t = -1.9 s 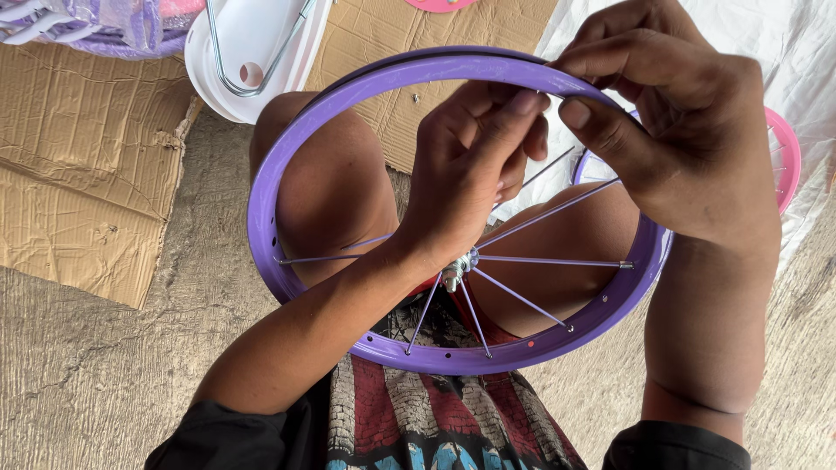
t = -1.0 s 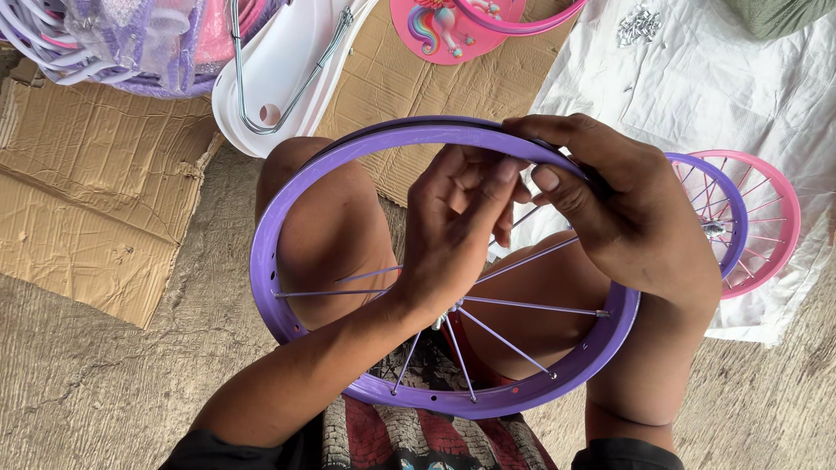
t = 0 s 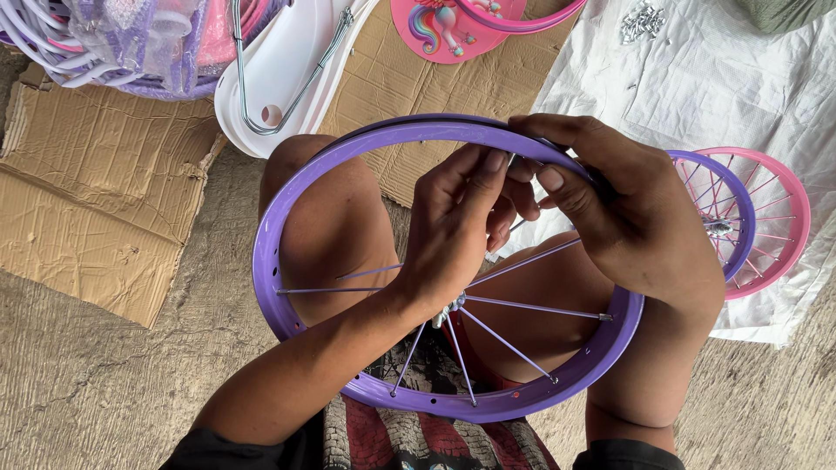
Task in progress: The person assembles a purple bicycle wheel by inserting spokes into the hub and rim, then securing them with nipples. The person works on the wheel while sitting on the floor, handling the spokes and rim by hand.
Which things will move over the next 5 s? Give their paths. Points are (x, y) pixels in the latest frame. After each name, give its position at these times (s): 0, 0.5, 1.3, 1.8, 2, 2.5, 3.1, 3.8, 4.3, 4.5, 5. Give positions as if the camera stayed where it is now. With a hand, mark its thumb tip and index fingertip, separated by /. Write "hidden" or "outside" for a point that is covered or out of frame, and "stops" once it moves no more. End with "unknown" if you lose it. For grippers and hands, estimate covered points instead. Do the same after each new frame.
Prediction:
left hand: (504, 153)/(534, 167) (502, 159)/(527, 168) (502, 158)/(531, 173) (502, 151)/(532, 178) (509, 162)/(539, 174) (414, 267)/(442, 255) (419, 292)/(440, 284) (426, 295)/(447, 288) (428, 296)/(443, 283) (427, 304)/(443, 293) (431, 313)/(444, 283)
right hand: (541, 169)/(519, 127) (537, 173)/(517, 127) (542, 169)/(524, 129) (543, 166)/(526, 126) (543, 167)/(525, 129) (534, 165)/(523, 117) (543, 164)/(530, 120) (554, 165)/(540, 121) (554, 165)/(540, 121) (552, 164)/(538, 119) (562, 168)/(547, 128)

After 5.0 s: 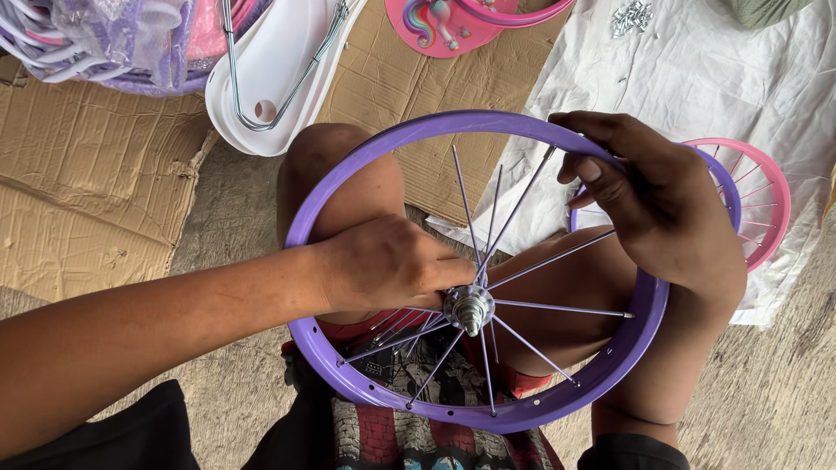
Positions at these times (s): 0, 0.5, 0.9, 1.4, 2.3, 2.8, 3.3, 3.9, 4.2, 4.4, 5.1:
purple spoked bicycle wheel: (475, 274) (468, 273) (466, 267) (469, 261) (471, 261) (500, 291) (510, 305) (454, 298) (450, 285) (435, 267) (427, 256)
left hand: (441, 310)/(455, 280) (444, 314)/(462, 301) (440, 298)/(460, 289) (428, 308)/(451, 281) (439, 281)/(450, 282) (408, 314)/(418, 304) (450, 296)/(450, 281) (445, 294)/(467, 277) (451, 266)/(442, 221) (441, 254)/(441, 222) (449, 246)/(441, 236)
right hand: (577, 163)/(559, 124) (569, 153)/(547, 117) (567, 158)/(550, 120) (572, 156)/(556, 123) (575, 162)/(559, 122) (591, 214)/(568, 152) (639, 237)/(631, 172) (611, 312)/(635, 247) (592, 310)/(619, 256) (595, 312)/(601, 244) (438, 111)/(423, 92)

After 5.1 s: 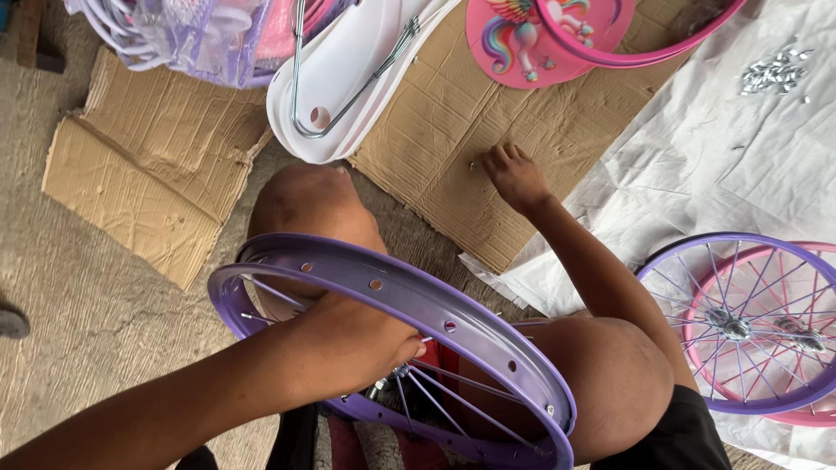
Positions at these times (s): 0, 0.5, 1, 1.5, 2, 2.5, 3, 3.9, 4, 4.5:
purple spoked bicycle wheel: (392, 355) (388, 363) (393, 361) (407, 362) (388, 364) (396, 361) (410, 354) (406, 355) stops
small silver spoke nipple: (476, 166) (480, 163) (588, 202) (706, 386) (540, 383) (527, 343) (566, 339) (530, 347) stops
left hand: (418, 351)/(418, 333) (424, 355)/(419, 338) (424, 339)/(425, 326) (462, 370)/(463, 369) (471, 390)/(488, 376) (480, 360)/(489, 342) (493, 380)/(497, 361) (496, 377)/(492, 360) stops
right hand: (478, 163)/(466, 140) (474, 166)/(464, 149) (603, 195)/(596, 193) (698, 388)/(712, 382) (542, 388)/(554, 374) (530, 351)/(538, 348) (564, 341)/(587, 341) (536, 359)/(561, 340) (535, 367)/(560, 339) (540, 358)/(562, 334)

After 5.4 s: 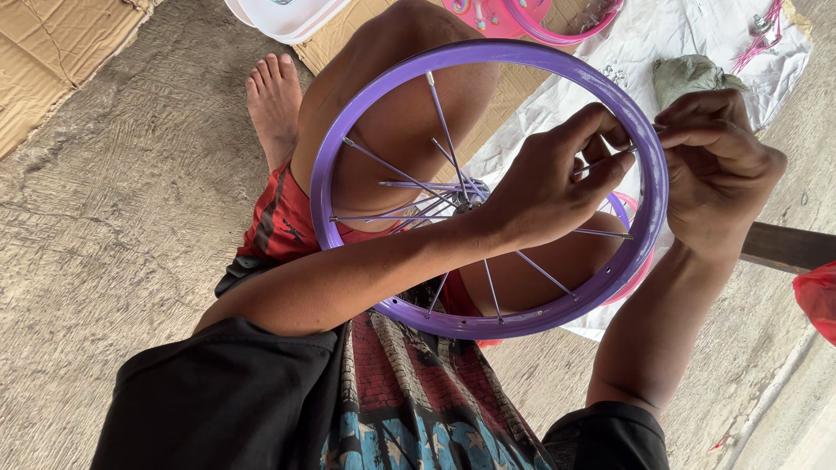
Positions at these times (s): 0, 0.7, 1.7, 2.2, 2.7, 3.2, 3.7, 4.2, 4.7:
purple spoked bicycle wheel: (489, 189) (491, 191) (499, 192) (509, 191) (516, 188) (517, 186) stops
small silver spoke nipple: (635, 149) hidden hidden (623, 155) (618, 154) (614, 154) (610, 153) hidden hidden
left hand: (629, 161)/(627, 142) (629, 159)/(629, 152) (617, 161)/(622, 148) (623, 157)/(624, 147) (615, 156)/(612, 141) (612, 150)/(611, 148) (609, 152)/(613, 145) (617, 153)/(617, 149) (602, 148)/(604, 161)
right hand: (645, 147)/(656, 135) (642, 151)/(651, 133) (638, 147)/(645, 125) (633, 148)/(633, 127) (630, 151)/(630, 131) (640, 147)/(632, 126) stops

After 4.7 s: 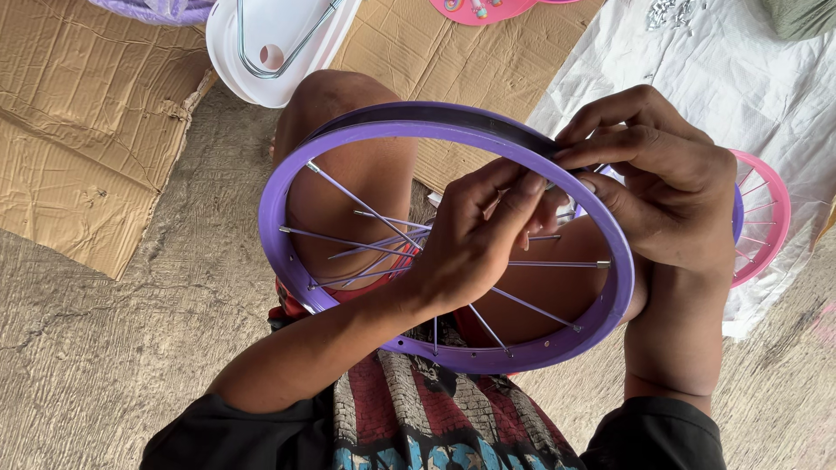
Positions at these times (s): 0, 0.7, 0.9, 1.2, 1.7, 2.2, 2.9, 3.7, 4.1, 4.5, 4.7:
purple spoked bicycle wheel: (447, 239) (447, 239) (452, 238) (452, 236) (451, 245) (438, 250) (431, 241) (398, 242) (402, 178) (408, 162) (403, 173)
small silver spoke nipple: hidden (552, 178) (556, 174) (559, 168) (562, 177) (542, 160) (391, 109) hidden hidden hidden hidden
small silver spoke nipple: hidden hidden hidden hidden hidden hidden hidden (406, 87) (435, 69) (450, 54) (431, 47)
left hand: (541, 181)/(562, 186) (464, 227)/(454, 211) (455, 245)/(431, 231) (446, 238)/(435, 230) (467, 225)/(446, 225) (491, 237)/(474, 231) (479, 200)/(473, 191) (499, 196)/(522, 198) (436, 157)/(461, 142) (474, 154)/(487, 134) (483, 184)/(484, 142)
right hand: (572, 179)/(565, 151) (576, 176)/(572, 146) (575, 174)/(573, 145) (578, 175)/(577, 146) (605, 160)/(574, 128) (576, 155)/(548, 93) (595, 215)/(587, 147) (566, 104)/(547, 88) (428, 93)/(412, 70) (445, 79)/(440, 71) (565, 90)/(550, 76)

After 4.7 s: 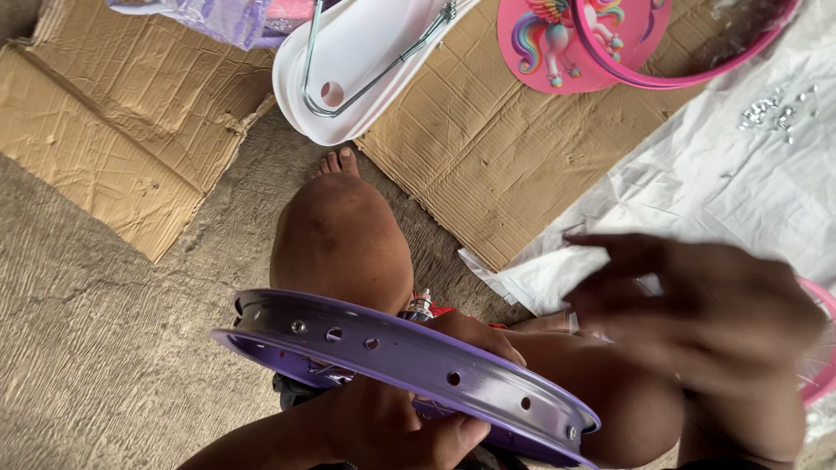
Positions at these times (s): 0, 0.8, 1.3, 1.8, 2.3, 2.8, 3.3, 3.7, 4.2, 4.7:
purple spoked bicycle wheel: (408, 381) (370, 377) (406, 363) (405, 385) outside outside (380, 442) (387, 406) (386, 408) (397, 396)
small silver spoke nipple: (477, 191) outside outside outside outside outside hidden hidden hidden hidden
left hand: (485, 421)/(499, 370) (474, 373)/(493, 362) (503, 350)/(528, 338) (522, 386)/(543, 352) outside outside outside/(518, 468) (513, 433)/(520, 407) (516, 432)/(526, 403) (503, 399)/(531, 368)
right hand: (603, 322)/(589, 306) (506, 409)/(491, 376) (559, 356)/(547, 340) (531, 380)/(528, 364) outside outside outside (519, 419)/(520, 409) (500, 429)/(508, 417) (535, 411)/(531, 395)

